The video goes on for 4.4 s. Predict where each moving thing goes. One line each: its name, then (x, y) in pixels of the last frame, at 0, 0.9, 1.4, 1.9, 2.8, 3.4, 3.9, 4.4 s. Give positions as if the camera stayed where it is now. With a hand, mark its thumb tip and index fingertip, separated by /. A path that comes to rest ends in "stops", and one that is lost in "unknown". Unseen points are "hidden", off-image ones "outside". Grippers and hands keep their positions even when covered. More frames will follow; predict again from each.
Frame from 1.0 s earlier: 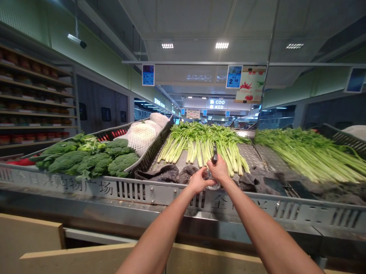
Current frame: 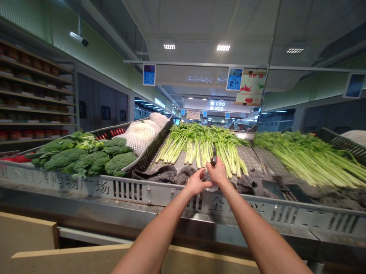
clear spray bottle with black nozzle: (213, 172) (218, 172) (223, 174) (223, 174) (228, 174) (231, 174) (236, 176) (239, 176)
left hand: (213, 186)/(207, 169) (219, 186)/(211, 170) (224, 187)/(216, 171) unknown
right hand: (208, 162)/(211, 159) (213, 163)/(215, 161) (218, 163)/(220, 161) (219, 164)/(221, 161) (223, 164)/(225, 162) (227, 164)/(229, 162) (231, 165)/(233, 163) (234, 166)/(236, 163)

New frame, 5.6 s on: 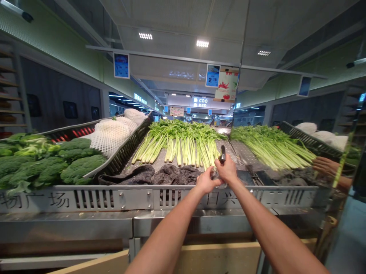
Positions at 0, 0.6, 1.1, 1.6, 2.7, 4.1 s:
clear spray bottle with black nozzle: (221, 169) (221, 169) (220, 170) (215, 171) (211, 170) (210, 169)
left hand: (224, 183)/(214, 167) (223, 182)/(214, 167) (222, 184)/(214, 168) (217, 185)/(209, 169) (213, 184)/(204, 169) (211, 183)/(203, 168)
right hand: (217, 160)/(219, 157) (217, 160)/(219, 156) (217, 161)/(219, 158) (212, 161)/(214, 159) (207, 161)/(209, 159) (206, 160)/(208, 157)

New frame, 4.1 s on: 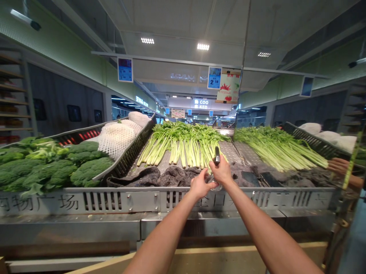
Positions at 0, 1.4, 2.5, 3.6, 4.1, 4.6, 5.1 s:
clear spray bottle with black nozzle: (216, 170) (213, 171) (206, 170) (203, 169) (203, 170) (198, 170) (198, 170)
left hand: (217, 185)/(209, 170) (215, 185)/(206, 169) (207, 184)/(200, 169) (204, 184)/(197, 168) (204, 184)/(197, 169) (199, 184)/(192, 169) (198, 184)/(191, 169)
right hand: (212, 162)/(214, 159) (209, 162)/(211, 157) (202, 161)/(204, 157) (199, 161)/(201, 157) (198, 161)/(201, 156) (194, 161)/(196, 157) (193, 161)/(196, 157)

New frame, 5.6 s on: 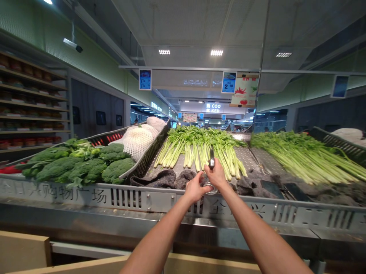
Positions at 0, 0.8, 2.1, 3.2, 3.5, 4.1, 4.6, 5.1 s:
clear spray bottle with black nozzle: (210, 174) (205, 174) (193, 174) (179, 174) (176, 174) (168, 174) (169, 174) (176, 174)
left hand: (212, 189)/(204, 173) (206, 188)/(199, 172) (195, 189)/(189, 173) (180, 189)/(175, 173) (178, 189)/(173, 173) (169, 188)/(168, 173) (170, 188)/(168, 173) (177, 188)/(174, 174)
right hand: (206, 165)/(208, 161) (201, 165)/(203, 160) (189, 165)/(191, 160) (175, 166)/(178, 159) (172, 165)/(175, 160) (164, 165)/(168, 159) (164, 165)/(170, 158) (172, 165)/(177, 158)

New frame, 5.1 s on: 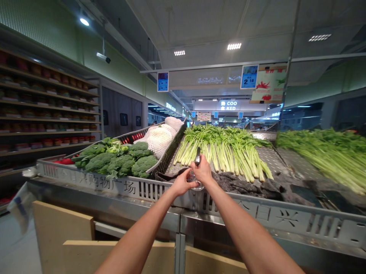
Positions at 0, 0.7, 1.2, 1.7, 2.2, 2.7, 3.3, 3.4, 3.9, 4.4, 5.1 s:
clear spray bottle with black nozzle: (197, 171) (215, 172) (222, 172) (233, 173) (235, 174) (256, 160) (264, 156) (261, 154) (246, 152) (230, 151) (215, 157)
left hand: (198, 185)/(194, 171) (217, 186)/(212, 172) (224, 187)/(218, 171) (236, 188)/(226, 171) (237, 190)/(227, 172) (261, 179)/(244, 160) (269, 174)/(250, 156) (266, 172)/(248, 154) (252, 171)/(235, 154) (234, 167)/(220, 152) (221, 172)/(211, 157)
right hand: (193, 162)/(197, 156) (211, 163)/(215, 157) (219, 163)/(222, 158) (229, 164)/(232, 159) (230, 164)/(232, 160) (250, 151)/(252, 151) (257, 146)/(259, 146) (254, 144)/(256, 145) (241, 144)/(243, 145) (226, 142)/(227, 143) (212, 149)/(214, 146)

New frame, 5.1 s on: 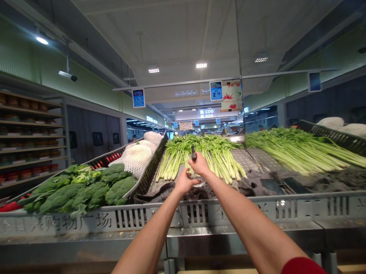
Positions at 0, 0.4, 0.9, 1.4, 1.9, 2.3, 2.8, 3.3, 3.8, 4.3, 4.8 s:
clear spray bottle with black nozzle: (194, 167) (187, 171) (180, 176) (173, 180) (182, 177) (193, 179) (212, 179) (220, 179) (231, 181) (234, 180) (235, 180)
left hand: (200, 181)/(191, 169) (192, 186)/(184, 173) (184, 191)/(178, 178) (179, 195)/(174, 183) (186, 193)/(181, 180) (200, 194)/(194, 180) (217, 195)/(207, 181) (225, 193)/(215, 179) (237, 197)/(225, 182) (241, 199)/(229, 182) (241, 199)/(230, 185)
right hand: (190, 160)/(192, 157) (183, 164)/(185, 161) (176, 169)/(178, 165) (168, 174)/(171, 168) (178, 171)/(180, 165) (189, 173)/(193, 166) (208, 172)/(210, 168) (215, 171)/(218, 166) (225, 174)/(226, 170) (229, 173)/(230, 170) (229, 173)/(230, 170)

